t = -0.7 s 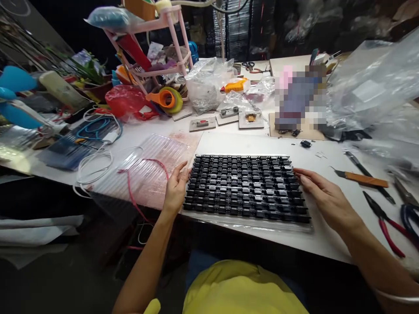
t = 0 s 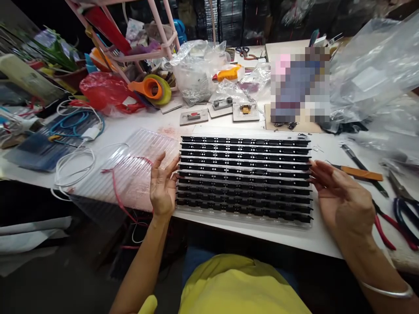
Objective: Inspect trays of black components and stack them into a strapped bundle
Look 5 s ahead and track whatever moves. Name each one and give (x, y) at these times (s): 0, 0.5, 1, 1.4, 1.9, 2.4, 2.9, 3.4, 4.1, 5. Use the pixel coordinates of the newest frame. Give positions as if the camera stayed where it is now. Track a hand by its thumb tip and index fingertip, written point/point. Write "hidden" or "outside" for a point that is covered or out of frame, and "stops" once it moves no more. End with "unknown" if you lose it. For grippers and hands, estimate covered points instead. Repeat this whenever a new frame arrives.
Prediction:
small black component: hidden hidden hidden hidden hidden (281, 230) (280, 234) (274, 216) (266, 227) (285, 263)
orange utility knife: (359, 173) (359, 173) (359, 173) (359, 173) (359, 173) (359, 173) (354, 168) (326, 192) (275, 236) (303, 279)
left hand: (163, 169)/(164, 153) (168, 165)/(174, 155) (190, 173)/(189, 157) (246, 188)/(247, 170) (254, 193)/(262, 179) (281, 235)/(288, 221) (288, 244)/(275, 224) (272, 219)/(270, 208) (267, 232)/(268, 219) (290, 274)/(283, 253)
right hand: (334, 173)/(321, 163) (314, 175)/(307, 166) (304, 196)/(295, 188) (296, 214)/(292, 209) (297, 214)/(296, 214) (325, 227)/(315, 220) (382, 180)/(358, 172) (348, 239)/(327, 217) (274, 244)/(270, 230) (300, 272)/(281, 255)

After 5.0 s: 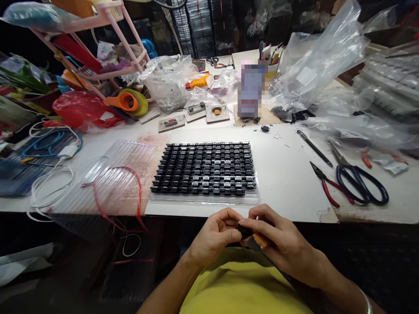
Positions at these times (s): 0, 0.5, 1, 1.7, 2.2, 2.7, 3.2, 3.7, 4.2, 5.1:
small black component: (243, 229) (235, 215) (240, 214) (244, 214) (240, 212) (241, 211) (243, 213) (231, 205) (230, 205) (240, 208)
orange utility knife: (259, 240) (277, 206) (251, 218) (253, 215) hidden hidden hidden (325, 169) stops
small black square cap: hidden (270, 198) (279, 190) (279, 190) (279, 190) (279, 190) (279, 190) (279, 190) (271, 195) (242, 210)
left hand: (244, 235)/(244, 224) (242, 222)/(238, 210) (245, 220)/(241, 208) (249, 222)/(243, 211) (244, 217)/(240, 208) (246, 219)/(242, 209) (247, 220)/(244, 210) (237, 210)/(230, 197) (228, 198)/(227, 201) (237, 206)/(237, 202)
right hand: (256, 235)/(238, 223) (274, 206)/(265, 193) (255, 225)/(246, 212) (259, 223)/(243, 207) (263, 214)/(248, 205) (261, 215)/(246, 203) (262, 221)/(245, 207) (303, 177)/(302, 168) (273, 202)/(269, 194) (248, 215)/(244, 206)

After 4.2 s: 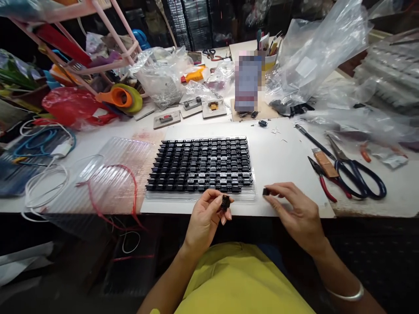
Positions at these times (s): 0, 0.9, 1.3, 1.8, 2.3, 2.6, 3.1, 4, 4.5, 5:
small black component: (225, 202) (235, 205) (237, 207) (237, 206) (238, 206) (239, 203) (240, 204) (240, 207) (236, 205) (235, 205)
small black square cap: (266, 191) (237, 207) (241, 210) hidden hidden hidden hidden hidden hidden hidden
left hand: (223, 195)/(222, 198) (232, 203)/(233, 198) (234, 204)/(234, 202) (236, 204)/(235, 202) (236, 203)/(236, 201) (237, 206)/(239, 199) (242, 211)/(240, 200) (240, 212)/(241, 202) (240, 210)/(244, 200) (238, 208)/(243, 200)
right hand: (269, 198)/(265, 190) (243, 211)/(238, 203) (245, 215)/(241, 206) (245, 211)/(239, 203) (245, 212)/(241, 203) (247, 210)/(243, 201) (250, 211)/(246, 203) (249, 212)/(244, 203) (242, 205)/(242, 205) (242, 204)/(240, 209)

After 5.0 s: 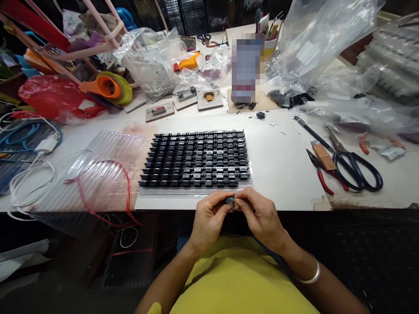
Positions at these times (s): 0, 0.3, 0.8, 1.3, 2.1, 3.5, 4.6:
small black component: (231, 201) (231, 201) (234, 204) (241, 210) (253, 186) (245, 181) hidden
left hand: (234, 204)/(239, 195) (231, 203)/(238, 195) (235, 207)/(240, 202) (243, 213)/(240, 205) (229, 204)/(232, 193) (223, 198)/(232, 190) (237, 195)/(236, 182)
right hand: (239, 199)/(236, 205) (238, 200)/(236, 206) (246, 209)/(243, 213) (246, 205)/(249, 212) (260, 192)/(260, 197) (253, 183)/(247, 183) (263, 105)/(263, 104)

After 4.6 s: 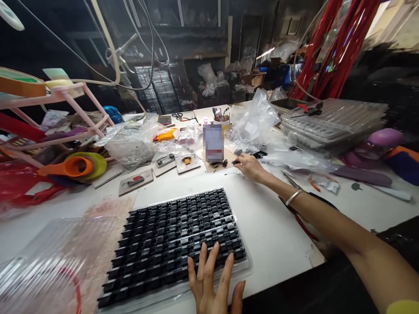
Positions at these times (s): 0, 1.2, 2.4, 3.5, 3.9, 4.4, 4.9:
black pen: (288, 178) (288, 178) (288, 178) (288, 178) (277, 177) (325, 280) (323, 268)
left hand: (238, 275)/(232, 257) (227, 268)/(233, 257) (258, 287)/(266, 272) (273, 284)/(265, 254) (277, 290)/(265, 254) (277, 291)/(264, 251) (275, 288)/(264, 252)
right hand: (235, 165)/(235, 164) (246, 182)/(238, 185) (291, 261)/(268, 250) (299, 226)/(282, 219) (291, 185)/(289, 182) (288, 262)/(277, 252) (285, 257)/(274, 247)

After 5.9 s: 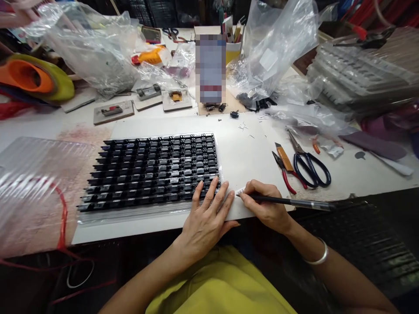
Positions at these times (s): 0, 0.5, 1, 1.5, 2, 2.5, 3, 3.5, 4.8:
black pen: (286, 201) (284, 211) (283, 210) (286, 210) (286, 212) (286, 211) (289, 210) (288, 209) (296, 210)
right hand: (242, 195)/(249, 203) (241, 197)/(248, 208) (241, 198)/(249, 208) (242, 196)/(249, 208) (244, 196)/(250, 207) (244, 196)/(251, 208) (245, 195)/(252, 207) (245, 195)/(252, 207) (251, 198)/(255, 207)

